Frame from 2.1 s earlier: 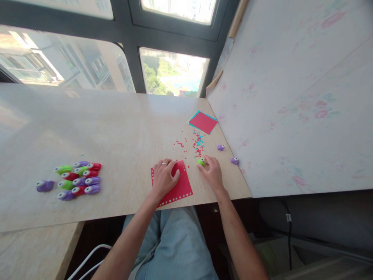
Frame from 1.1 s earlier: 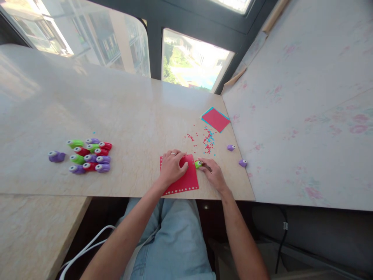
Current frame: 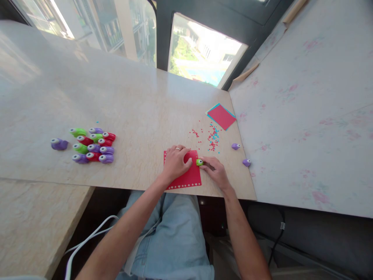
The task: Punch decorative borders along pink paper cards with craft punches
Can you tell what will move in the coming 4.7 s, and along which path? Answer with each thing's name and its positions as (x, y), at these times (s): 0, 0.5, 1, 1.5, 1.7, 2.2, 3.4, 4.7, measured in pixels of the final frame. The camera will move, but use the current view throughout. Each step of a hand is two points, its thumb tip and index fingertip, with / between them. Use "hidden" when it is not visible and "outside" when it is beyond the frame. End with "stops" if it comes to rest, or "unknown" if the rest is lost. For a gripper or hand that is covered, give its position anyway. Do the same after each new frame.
right hand: (201, 166)/(199, 159) (200, 166)/(197, 159) (200, 166)/(199, 159) (200, 165)/(199, 159) (200, 165)/(200, 159) (203, 161)/(206, 162) (198, 160)/(203, 170) (205, 156)/(204, 164)

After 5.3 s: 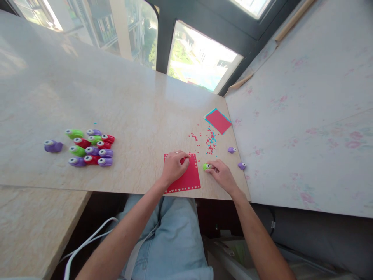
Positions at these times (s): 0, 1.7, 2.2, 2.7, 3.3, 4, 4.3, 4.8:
green craft punch: (207, 167) (112, 129) (106, 132) stops
purple craft punch: (231, 150) (231, 150) (231, 150) (231, 150) (231, 150) (227, 157) (225, 165) (222, 170)
right hand: (207, 168)/(205, 165) (119, 132)/(112, 127) (122, 137)/(110, 131) (168, 154)/(162, 149) (234, 160)/(234, 154) (226, 157)/(225, 155) (222, 162)/(223, 162) (220, 166)/(219, 167)

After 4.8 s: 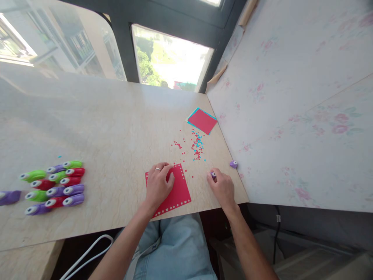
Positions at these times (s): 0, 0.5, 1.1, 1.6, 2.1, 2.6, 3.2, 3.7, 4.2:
purple craft punch: (213, 175) (201, 176) (188, 177) (187, 175) (189, 177) (188, 178) (186, 181) stops
right hand: (209, 173)/(209, 173) (202, 179)/(198, 171) (191, 178)/(185, 172) (191, 178)/(184, 172) (191, 180)/(184, 174) (190, 181)/(184, 174) (189, 185)/(185, 173) (189, 185)/(185, 179) (188, 184)/(184, 175)

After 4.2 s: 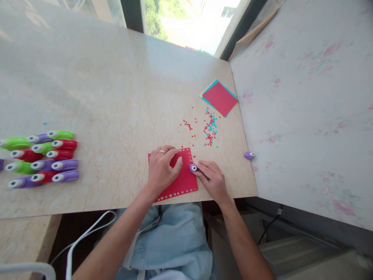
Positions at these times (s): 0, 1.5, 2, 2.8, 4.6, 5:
purple craft punch: (193, 168) (192, 170) (192, 169) (191, 172) (106, 145) (83, 121)
right hand: (196, 172)/(193, 162) (194, 166)/(205, 173) (192, 166)/(208, 172) (195, 167)/(203, 175) (110, 149)/(112, 146) (89, 128)/(93, 127)

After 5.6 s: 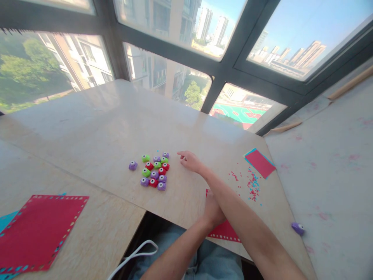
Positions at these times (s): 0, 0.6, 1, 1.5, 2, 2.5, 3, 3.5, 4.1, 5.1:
purple craft punch: (298, 228) (298, 228) (297, 223) (284, 219) (273, 226) (268, 233) (267, 211) (255, 210) (248, 202) (247, 213)
right hand: (183, 161)/(176, 155) (263, 201)/(258, 194) (295, 230)/(297, 221) (281, 221)/(279, 216) (270, 228)/(271, 222) (262, 235)/(264, 234) (271, 213)/(259, 209) (254, 213)/(251, 209) (246, 204)/(245, 200) (247, 217)/(244, 209)

